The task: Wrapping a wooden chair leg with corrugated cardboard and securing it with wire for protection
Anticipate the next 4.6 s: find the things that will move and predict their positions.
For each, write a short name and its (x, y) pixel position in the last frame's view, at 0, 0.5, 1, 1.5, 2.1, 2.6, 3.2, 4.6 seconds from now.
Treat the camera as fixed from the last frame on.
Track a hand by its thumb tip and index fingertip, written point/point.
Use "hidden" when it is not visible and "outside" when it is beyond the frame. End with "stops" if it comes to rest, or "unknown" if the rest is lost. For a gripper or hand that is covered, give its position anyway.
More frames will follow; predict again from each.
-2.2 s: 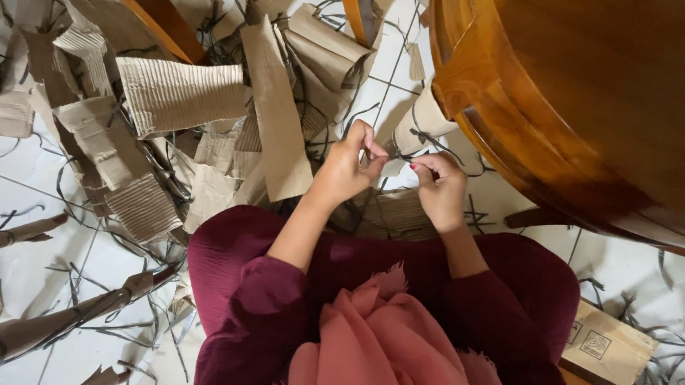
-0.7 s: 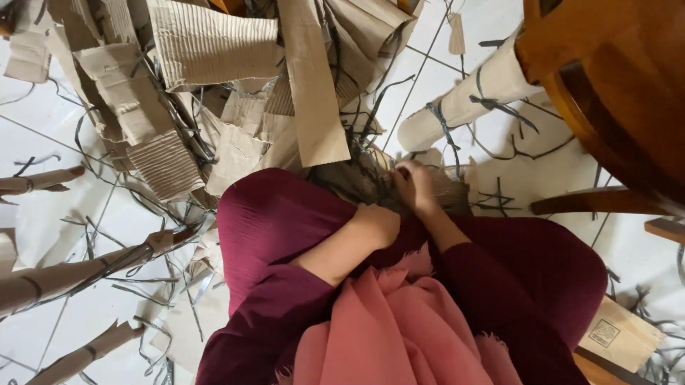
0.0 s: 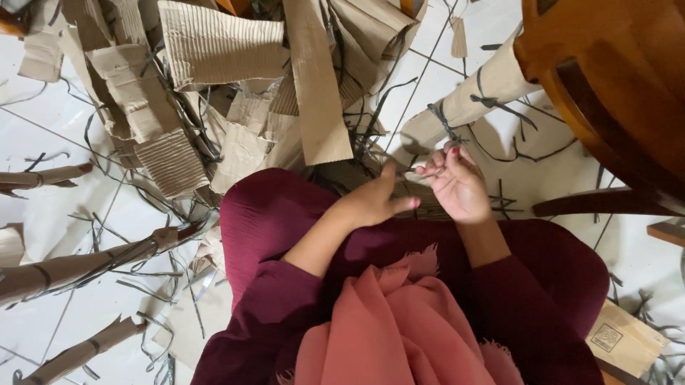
black tie strip: (422, 175) (422, 177) (422, 185) (426, 175) (442, 163) (440, 139) (421, 138) (414, 168)
left hand: (419, 202)/(396, 164) (403, 154)/(415, 148) (431, 180)/(435, 182) (368, 126)/(381, 127) (393, 131)/(401, 131) (408, 120)/(400, 86) (397, 127)/(400, 125) (417, 170)/(418, 169)
right hand: (453, 149)/(446, 153) (430, 176)/(432, 188) (425, 193)/(422, 176) (466, 187)/(460, 187) (504, 146)/(490, 147) (460, 131)/(463, 137) (454, 137)/(452, 142) (415, 178)/(417, 169)

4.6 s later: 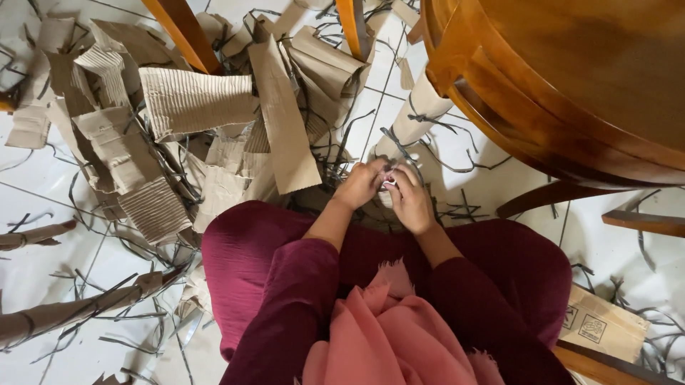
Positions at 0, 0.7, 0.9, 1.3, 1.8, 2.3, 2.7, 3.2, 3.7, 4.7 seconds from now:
left hand: (389, 178)/(390, 176) (385, 169)/(384, 160) (366, 160)/(364, 153) (376, 178)/(372, 175) (355, 165)/(357, 161) (376, 165)/(378, 167) (372, 159)/(381, 165) (377, 173)/(382, 177) (363, 162)/(366, 160) (374, 165)/(373, 160)
right hand: (387, 184)/(387, 175) (391, 181)/(384, 181) (389, 185)/(383, 183) (385, 182)/(384, 178) (397, 180)/(394, 179) (400, 169)/(400, 167) (415, 170)/(416, 181) (391, 186)/(394, 185) (402, 182)/(404, 185) (406, 172)/(406, 182)

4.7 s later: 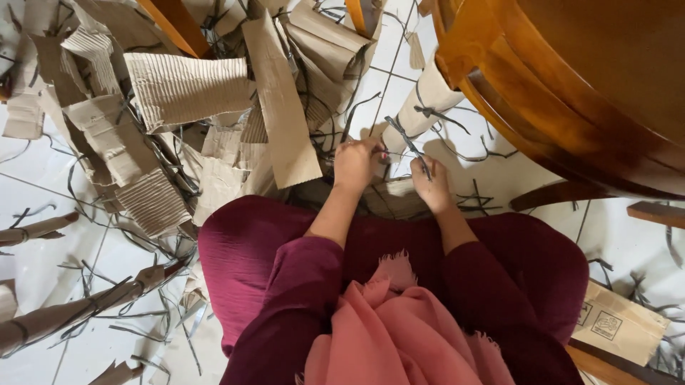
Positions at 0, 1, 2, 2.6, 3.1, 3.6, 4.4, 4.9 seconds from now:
black tie strip: (392, 155) (381, 165) stops
left hand: (380, 157)/(379, 152) (387, 159)/(384, 153) (384, 168)/(383, 156) stops
right hand: (416, 162)/(416, 172) (380, 192)/(385, 195) (380, 166)/(382, 163) (386, 168)/(387, 162) (385, 167)/(386, 162) (389, 166)/(389, 159) (388, 173)/(388, 165) (388, 165)/(388, 161)

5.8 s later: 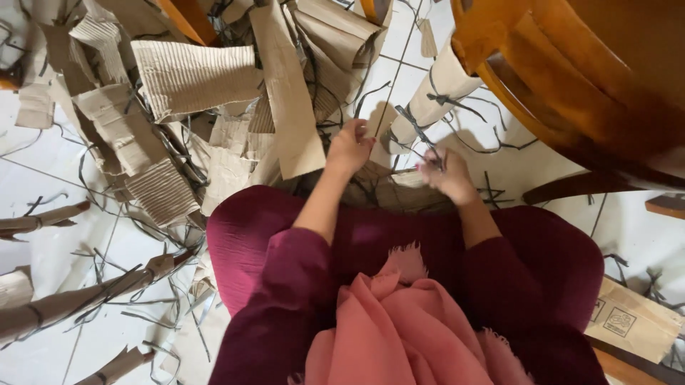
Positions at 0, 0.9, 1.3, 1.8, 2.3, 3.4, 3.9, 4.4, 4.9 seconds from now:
corrugated cardboard piece: (412, 192) (412, 192) (412, 192) (412, 192) (412, 192) (412, 192) (412, 192) (427, 189) (552, 259)
black tie strip: hidden (353, 136) (347, 135) (359, 145) (380, 179) (490, 191) (485, 181) (469, 172) (536, 209)
left hand: (371, 140)/(366, 125) (364, 201)/(354, 201) (352, 161)/(343, 162) (356, 145)/(357, 140) (380, 173)/(382, 178) outside unknown
right hand: (420, 164)/(422, 157) (357, 126)/(360, 119) (345, 133)/(350, 129) (360, 157)/(359, 152) (389, 162)/(375, 173) (458, 182)/(482, 202) (472, 187)/(487, 187) (446, 185)/(465, 169) (538, 209)/(530, 214)

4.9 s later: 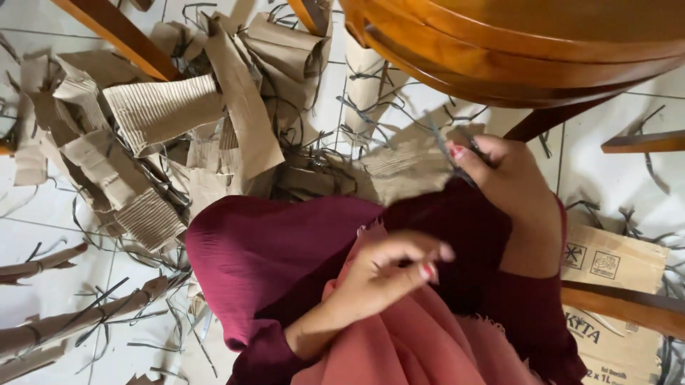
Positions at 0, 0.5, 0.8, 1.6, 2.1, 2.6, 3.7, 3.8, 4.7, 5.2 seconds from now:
round wooden chair: (514, 48) (514, 48) (514, 48) (514, 48) (514, 48) outside outside outside stops
corrugated cardboard piece: (417, 166) (432, 179) (423, 158) (469, 153) (622, 153) (586, 124) (410, 119) (406, 121) (422, 116) (429, 111)
black tie strip: (455, 153) (426, 150) (417, 137) (526, 149) (625, 159) (588, 122) (459, 126) (458, 127) (466, 105) (463, 117)
left hand: (432, 269)/(429, 272) (412, 158)/(415, 154) (364, 160)/(366, 156) (414, 148)/(413, 144) (497, 164)/(461, 117) (520, 141)/(456, 91) (342, 77)/(276, 44) (359, 97)/(300, 63) (403, 93)/(397, 86) (453, 94)/(401, 92)
right hand: (455, 152)/(453, 159) (427, 155)/(429, 149) (438, 138)/(445, 124) (476, 152)/(498, 125) (602, 137)/(617, 139) (574, 110)/(595, 104) (433, 108)/(441, 112) (434, 107)/(441, 113) (451, 91)/(460, 88) (446, 104)/(442, 104)

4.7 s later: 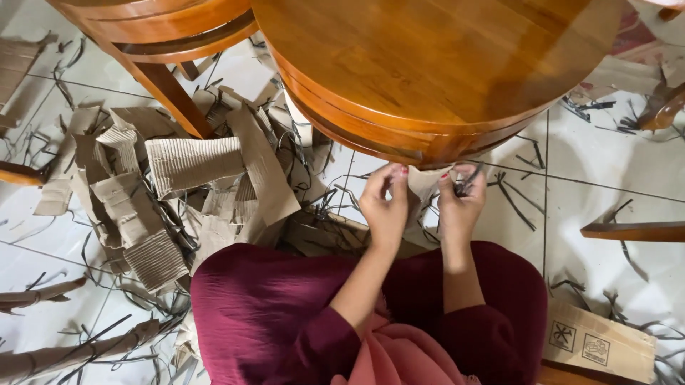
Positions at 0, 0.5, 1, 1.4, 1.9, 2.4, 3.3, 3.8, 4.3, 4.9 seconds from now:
corrugated cardboard piece: (424, 190) (437, 189) (442, 190) (441, 190) (438, 191) (437, 189) (430, 198) stops
black tie strip: (460, 184) (458, 194) (470, 191) (466, 216) (455, 212) (450, 185) (426, 169) (414, 177) (428, 193) (437, 212)
left hand: (408, 169)/(403, 164) (449, 175)/(406, 168) (445, 174)/(405, 170) (442, 176)/(407, 169) (435, 181)/(407, 170) (442, 177)/(405, 170) (410, 167)/(400, 147) (407, 173)/(402, 170) (422, 193)/(426, 194) (436, 192)/(445, 192)
right hand: (447, 172)/(455, 169) (443, 181)/(440, 182) (483, 179)/(464, 166) (438, 220)/(469, 218) (466, 212)/(459, 212) (456, 170)/(455, 162) (443, 163)/(432, 154) (444, 167)/(436, 158) (447, 180)/(455, 180) (430, 206)/(438, 213)

